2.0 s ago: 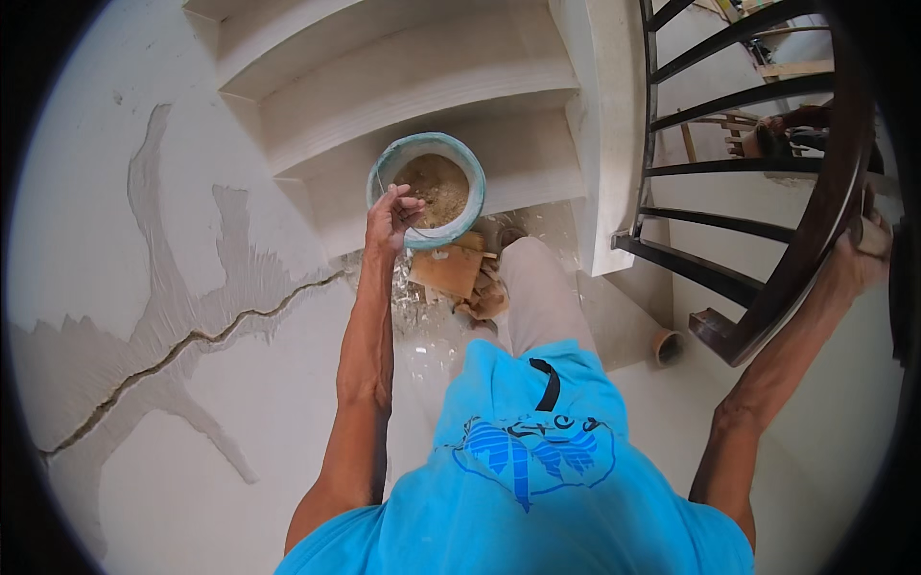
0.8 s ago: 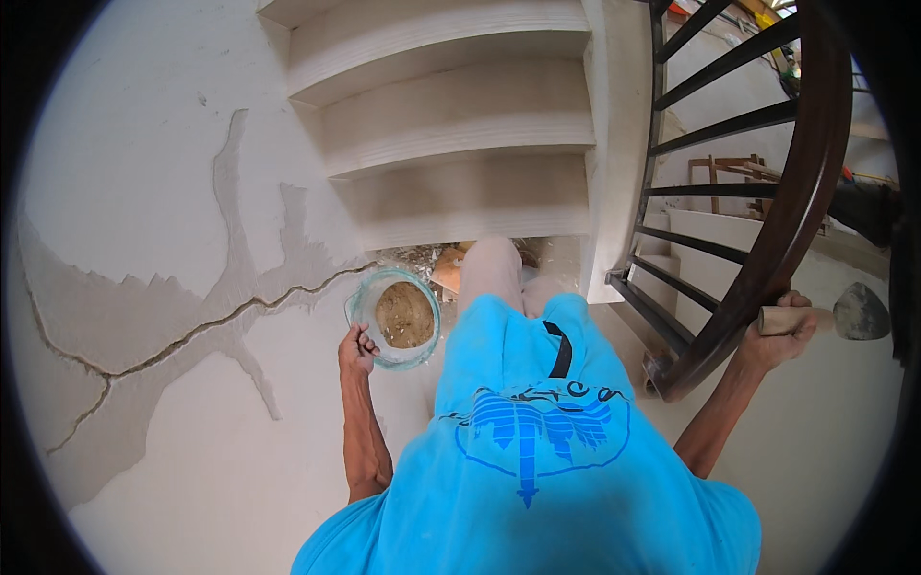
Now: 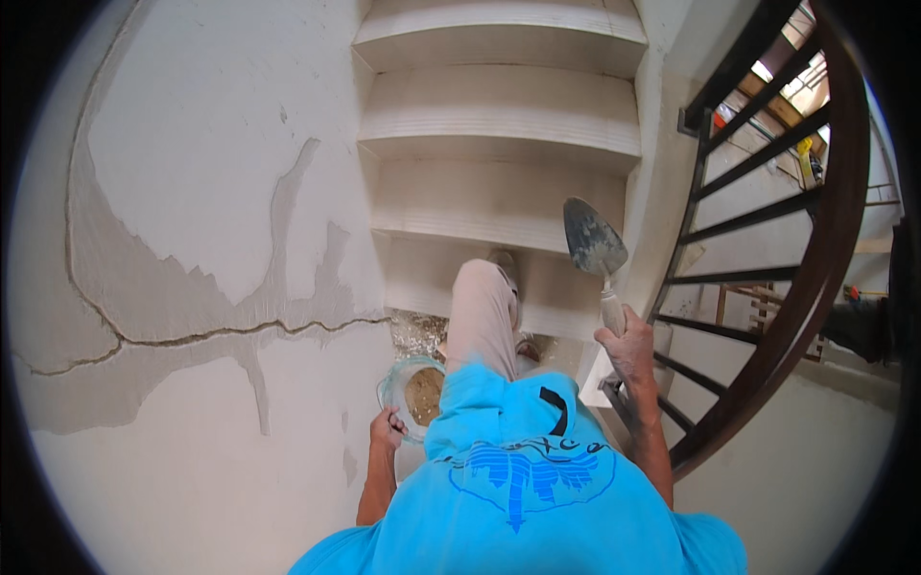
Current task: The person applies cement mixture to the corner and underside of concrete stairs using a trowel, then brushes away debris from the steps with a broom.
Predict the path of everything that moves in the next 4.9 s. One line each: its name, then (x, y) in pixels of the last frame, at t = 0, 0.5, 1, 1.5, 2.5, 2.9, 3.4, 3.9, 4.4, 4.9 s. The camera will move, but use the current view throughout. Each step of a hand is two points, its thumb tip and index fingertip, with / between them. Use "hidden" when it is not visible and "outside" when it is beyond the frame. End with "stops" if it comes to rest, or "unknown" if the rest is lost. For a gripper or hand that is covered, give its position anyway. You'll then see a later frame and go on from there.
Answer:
teal bucket of sandy mortar: (416, 397) (411, 390) (389, 327) (377, 255) (330, 121) outside outside hidden hidden hidden
metal trowel with wooden handle: (604, 270) (585, 93) (571, 145) (600, 87) outside outside outside outside hidden hidden
left hand: (386, 404)/(396, 408) (378, 402)/(396, 409) (353, 338)/(370, 345) (329, 270)/(345, 279) (282, 137)/(288, 141) (261, 8)/(268, 14) unknown
right hand: (598, 333)/(613, 320) (603, 134)/(602, 133) (588, 178)/(591, 181) (616, 113)/(621, 119) outside outside outside unknown

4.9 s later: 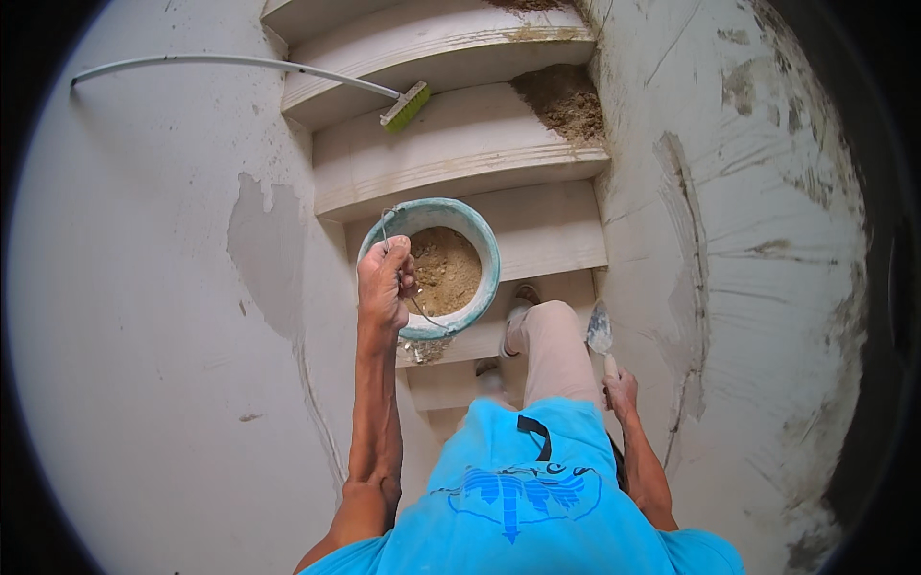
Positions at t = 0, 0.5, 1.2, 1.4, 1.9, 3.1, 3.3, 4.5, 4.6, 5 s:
teal bucket of sandy mortar: (430, 267) (466, 140) (484, 85) (486, 92) (482, 149) (479, 149) (480, 148) (467, 153) stops
metal trowel with wooden handle: (604, 346) (613, 304) (595, 204) (591, 185) (588, 165) (575, 115) (535, 129) (572, 128) stops
left hand: (406, 238)/(407, 245) (456, 105)/(455, 117) (469, 71)/(475, 76) (461, 85)/(470, 90) (424, 164)/(427, 175) (421, 163)/(420, 172) (423, 166)/(423, 173) (397, 167)/(403, 171) stops
right hand: (607, 379)/(608, 379) (627, 341)/(624, 339) (588, 235)/(588, 235) (583, 212)/(583, 213) (576, 185)/(579, 188) (588, 155)/(585, 146) (564, 169)/(564, 142) (585, 146)/(583, 147) stops

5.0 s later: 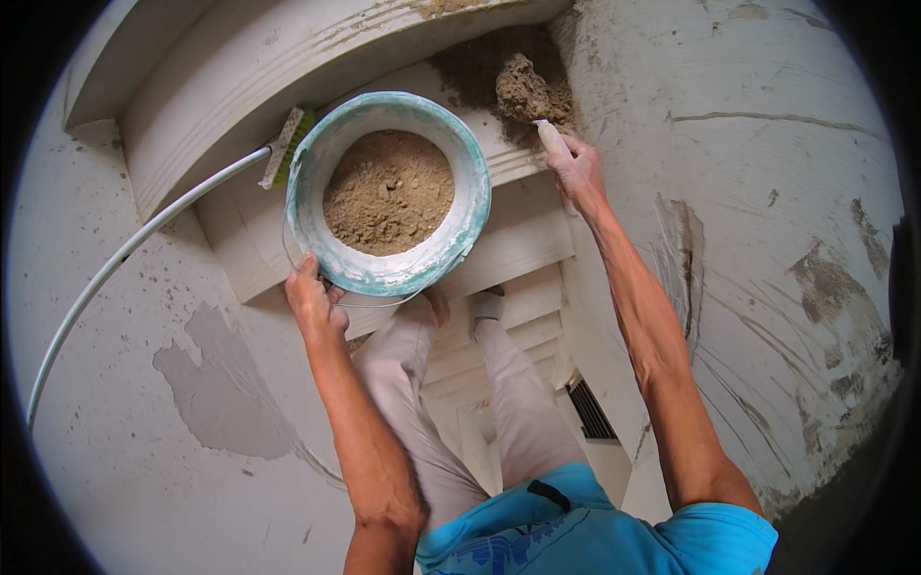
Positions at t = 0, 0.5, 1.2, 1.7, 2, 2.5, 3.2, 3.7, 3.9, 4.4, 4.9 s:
metal trowel with wooden handle: (535, 116) (528, 146) (520, 160) (515, 102) (518, 105) (535, 110) (526, 176) (545, 159) (553, 138) (552, 123) (555, 141)
right hand: (550, 160)/(548, 142) (569, 218)/(568, 173) (552, 207)/(545, 186) (534, 130)/(533, 115) (533, 134)/(538, 116) (563, 160)/(565, 129) (559, 233)/(553, 201) (573, 196)/(567, 179) (568, 171)/(572, 159) (555, 158)/(563, 148) (582, 215)/(589, 176)

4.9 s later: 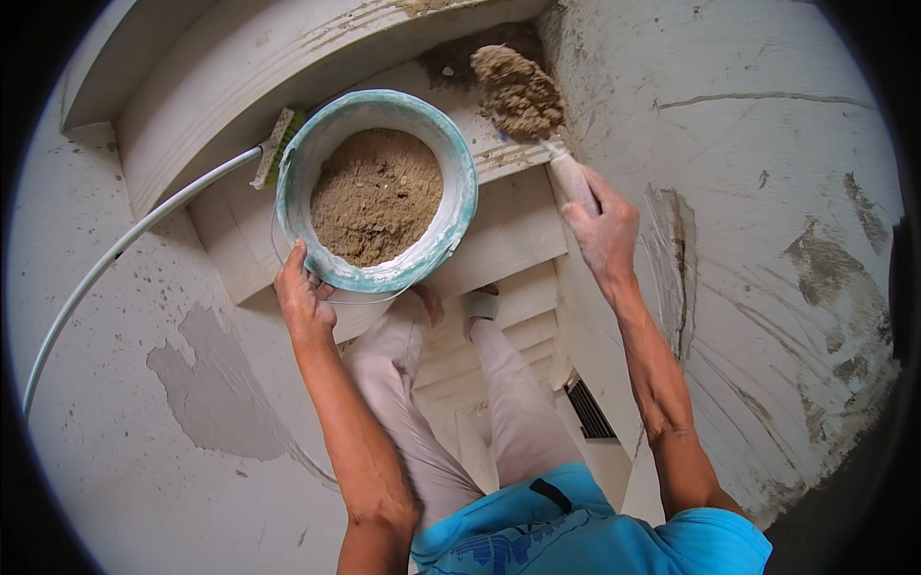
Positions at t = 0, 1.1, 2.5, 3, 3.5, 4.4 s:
metal trowel with wooden handle: (543, 134) (554, 157) (516, 149) (475, 106) (524, 92) (480, 162)
right hand: (572, 207)/(578, 168) (572, 193)/(568, 180) (550, 204)/(545, 174) (494, 136)/(491, 127) (537, 118)/(543, 109) (535, 233)/(536, 182)

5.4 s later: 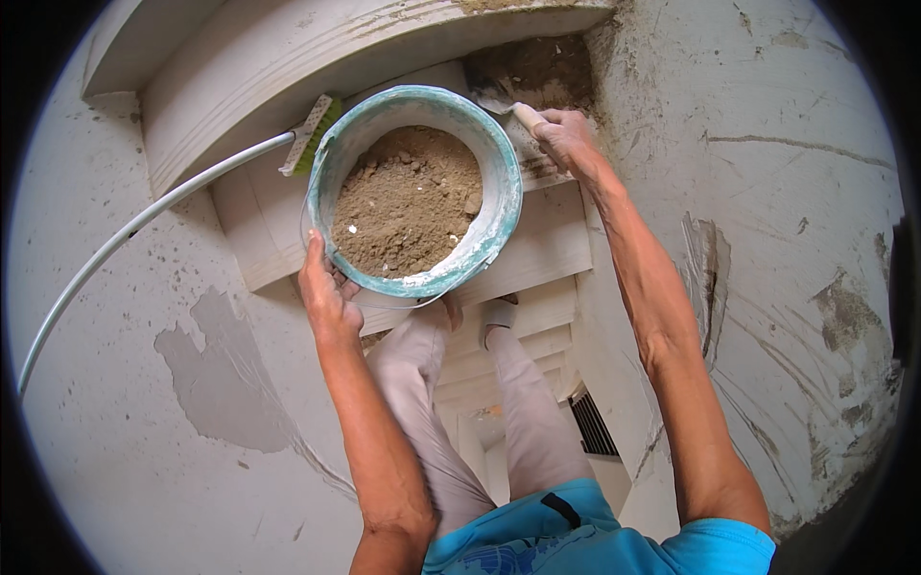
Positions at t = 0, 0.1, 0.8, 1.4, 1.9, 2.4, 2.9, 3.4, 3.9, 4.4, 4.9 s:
metal trowel with wooden handle: (507, 108) (528, 108) (557, 100) (545, 119) (558, 140) (515, 105) (572, 151) (592, 174) (569, 142) (562, 105) (567, 99)
right hand: (537, 131)/(531, 126) (555, 131)/(549, 127) (561, 135)/(560, 136) (587, 205)/(593, 166) (585, 196)/(580, 170) (542, 127)/(539, 129) (586, 200)/(584, 197) (569, 209)/(577, 199) (557, 155)/(555, 151) (553, 118)/(552, 116) (567, 131)/(563, 118)

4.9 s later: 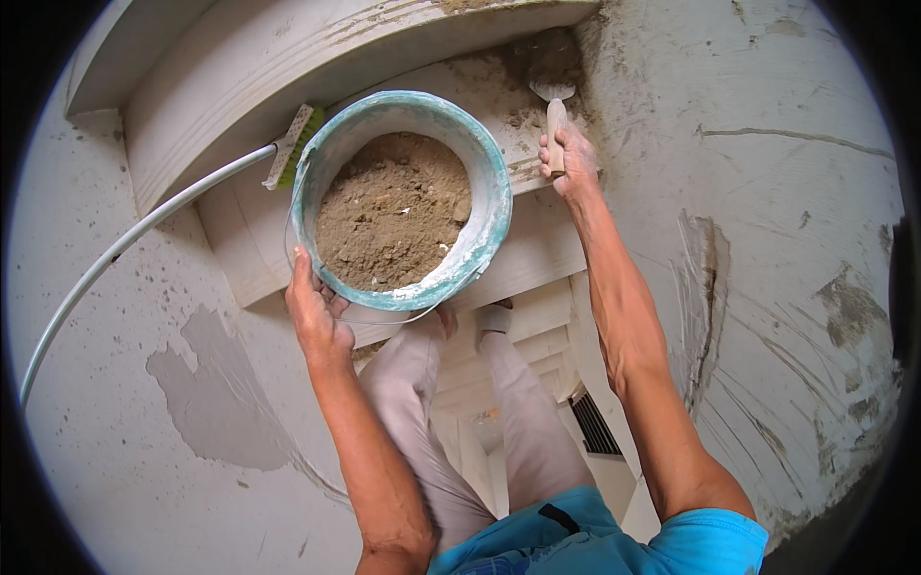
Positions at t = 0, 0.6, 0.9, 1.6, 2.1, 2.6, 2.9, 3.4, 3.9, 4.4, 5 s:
teal bucket of sandy mortar: (401, 201) (400, 201) (401, 201) (404, 200) (414, 184) (403, 196) stops
metal trowel with wooden handle: (554, 98) (557, 144) (528, 178) (504, 132) (532, 139) (504, 124) (550, 100) (559, 95) (575, 105) (520, 151) (503, 103)
left hand: (297, 249)/(319, 247) (294, 245)/(318, 245) (292, 246)/(317, 245) (300, 244)/(317, 243) (317, 224)/(322, 224) (328, 249)/(318, 253) (327, 247)/(320, 249) (329, 245)/(323, 247) (326, 244)/(325, 243) (297, 240)/(320, 239) (301, 240)/(319, 240)
right hand: (555, 131)/(551, 118) (600, 243)/(580, 191) (568, 277)/(566, 214) (537, 166)/(528, 141) (529, 153)/(525, 138) (532, 148)/(520, 121) (578, 127)/(571, 108) (558, 124)/(568, 124) (584, 160)/(596, 152) (578, 243)/(587, 185) (532, 130)/(525, 103)

